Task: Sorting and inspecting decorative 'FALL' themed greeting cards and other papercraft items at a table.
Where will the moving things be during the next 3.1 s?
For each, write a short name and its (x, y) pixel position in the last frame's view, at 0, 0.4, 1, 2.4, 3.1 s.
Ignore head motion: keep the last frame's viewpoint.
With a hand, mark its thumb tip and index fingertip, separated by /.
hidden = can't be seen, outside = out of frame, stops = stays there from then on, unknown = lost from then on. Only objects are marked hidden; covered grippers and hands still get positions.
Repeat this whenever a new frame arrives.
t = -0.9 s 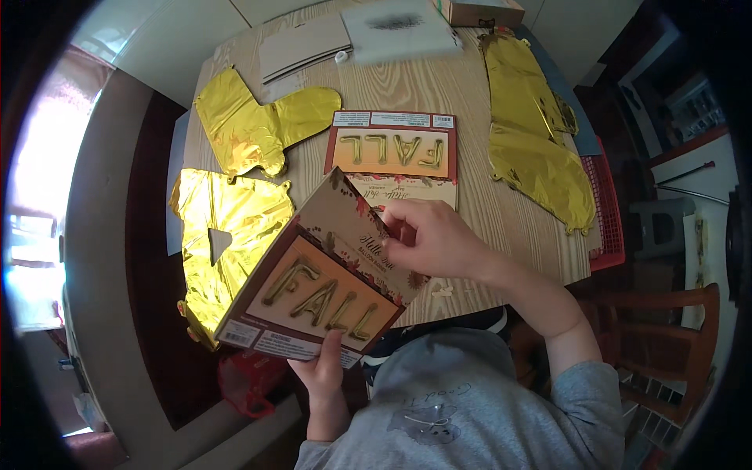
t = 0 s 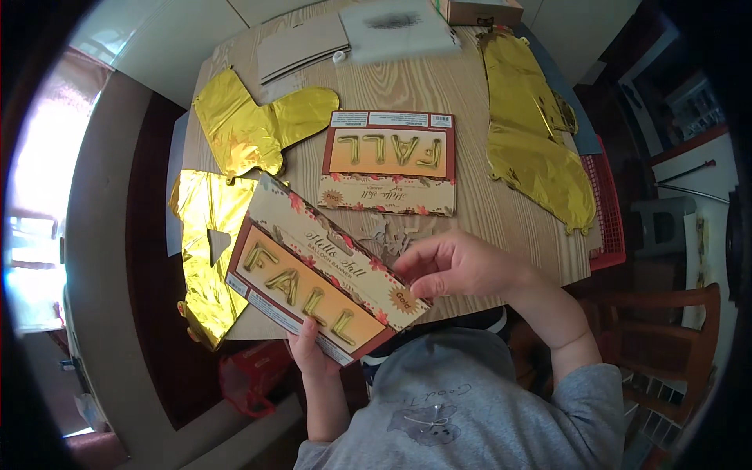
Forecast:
FALL printed cardboard card: (320, 270) (325, 281) (338, 288) (200, 227) (304, 35)
left hand: (309, 320)/(308, 287) (318, 333)/(311, 291) unknown
right hand: (411, 292)/(393, 280) (410, 292)/(393, 280) (418, 281)/(415, 278) (457, 259)/(449, 252) (476, 241)/(472, 232)

